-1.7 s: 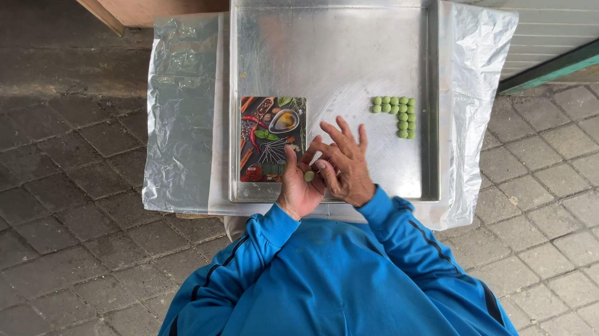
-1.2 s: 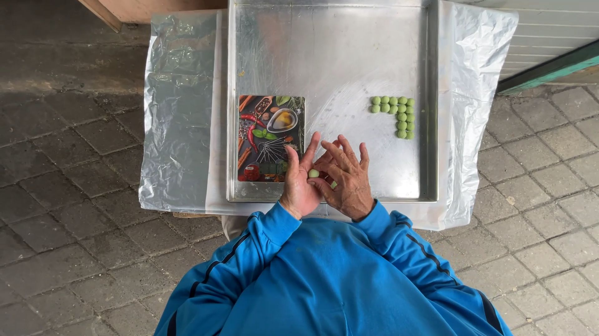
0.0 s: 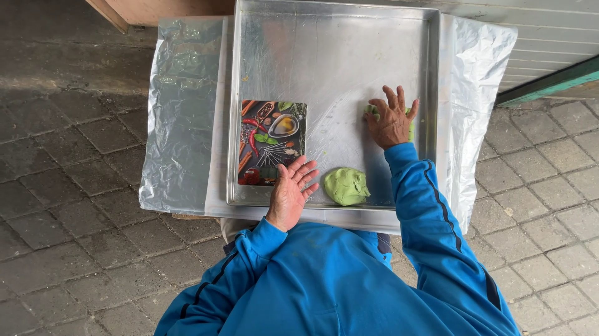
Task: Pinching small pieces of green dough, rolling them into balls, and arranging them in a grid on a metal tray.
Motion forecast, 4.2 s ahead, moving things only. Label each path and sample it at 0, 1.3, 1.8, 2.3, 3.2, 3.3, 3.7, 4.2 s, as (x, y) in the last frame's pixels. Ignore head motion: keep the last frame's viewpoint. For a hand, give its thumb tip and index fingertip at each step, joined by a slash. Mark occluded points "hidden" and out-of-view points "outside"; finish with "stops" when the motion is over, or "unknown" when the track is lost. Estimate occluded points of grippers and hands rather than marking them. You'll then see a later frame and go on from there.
small piece of green dough: hidden hidden (375, 198) (375, 178) (308, 155) (296, 149) (278, 136) (277, 136)
left hand: (276, 164)/(304, 156) (357, 198)/(363, 181) (356, 189)/(361, 179) (356, 179)/(360, 166) (307, 152)/(309, 148) (294, 142)/(297, 141) (271, 129)/(268, 125) (244, 141)/(236, 114)
right hand: (368, 116)/(370, 105) (361, 191)/(364, 184) (371, 204)/(374, 199) (378, 179)/(376, 172) (369, 175)/(369, 174) (368, 176)/(367, 176) (354, 177)/(355, 177) (364, 175)/(358, 170)

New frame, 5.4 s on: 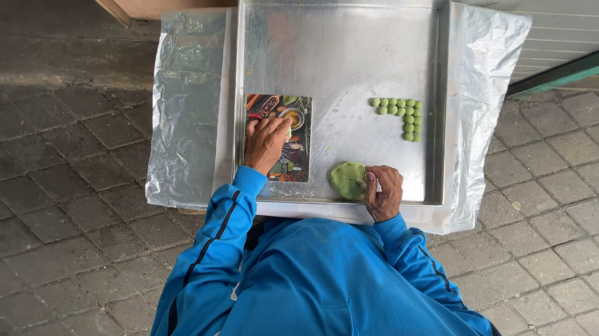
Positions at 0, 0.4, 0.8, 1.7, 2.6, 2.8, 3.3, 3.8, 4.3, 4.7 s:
small piece of green dough: (287, 133) (322, 163) (323, 185) (279, 133) (279, 133) (279, 133) (304, 161) (328, 188) (326, 186) (323, 184)
left hand: (287, 135)/(289, 121) (323, 164)/(327, 161) (326, 185)/(327, 181) (238, 132)/(235, 108) (225, 131)/(229, 109) (226, 131)/(231, 109) (284, 138)/(285, 131) (328, 187)/(326, 184) (328, 190)/(331, 178) (323, 189)/(328, 180)
right hand: (371, 173)/(366, 168) (337, 177)/(342, 166) (345, 180)/(344, 178) (385, 180)/(377, 174) (384, 178)/(377, 174) (383, 177)/(375, 173) (384, 177)/(375, 172) (322, 190)/(324, 182) (332, 184)/(324, 181) (329, 181)/(326, 190)

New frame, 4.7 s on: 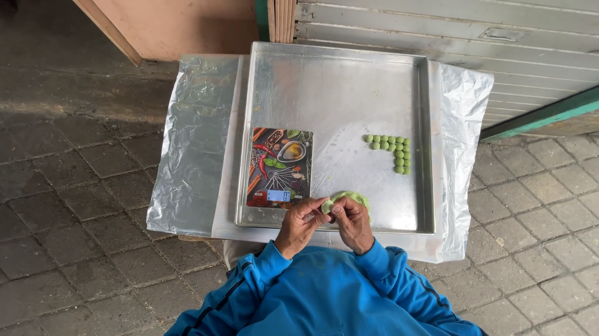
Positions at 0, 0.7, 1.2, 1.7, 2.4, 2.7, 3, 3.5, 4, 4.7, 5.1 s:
left hand: (327, 211)/(331, 203) (319, 210)/(324, 217) (330, 206)/(332, 216) (341, 210)/(336, 203) (318, 204)/(316, 219) (319, 202)/(320, 217) (315, 205)/(315, 210) (316, 198)/(320, 205) (316, 202)/(319, 217) (329, 208)/(326, 209) (324, 201)/(326, 205)
right hand: (331, 205)/(328, 214) (320, 216)/(315, 212) (326, 216)/(326, 213) (335, 202)/(335, 195) (324, 212)/(320, 202) (320, 213)/(316, 208) (320, 208)/(320, 199) (318, 210)/(321, 200) (320, 215)/(321, 203) (333, 204)/(330, 203) (322, 213)/(323, 202)

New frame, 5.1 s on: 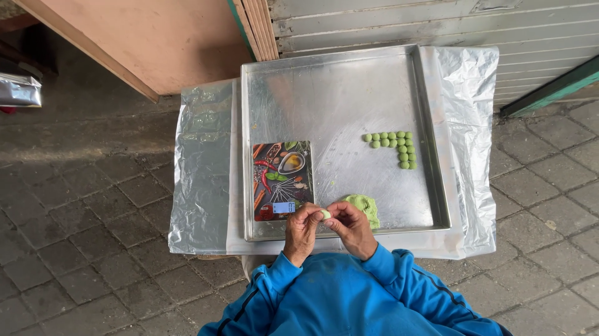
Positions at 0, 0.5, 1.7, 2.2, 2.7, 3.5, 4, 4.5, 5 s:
small piece of green dough: (325, 214) (315, 221) (319, 218) (322, 225) (325, 223) (324, 214) (318, 219) stops
left hand: (321, 209)/(325, 213) (308, 212)/(318, 223) (314, 218)/(317, 218) (314, 215)/(319, 230) (320, 211)/(325, 224) (318, 210)/(323, 211) (316, 211)/(319, 217) (312, 214)/(314, 213) (314, 217)/(316, 215)
right hand: (323, 221)/(323, 209) (312, 227)/(313, 212) (319, 225)/(323, 217) (315, 230)/(316, 219) (322, 224)/(321, 222) (325, 216)/(323, 211) (317, 218)/(313, 216) (316, 217)/(312, 211) (321, 218)/(320, 212)

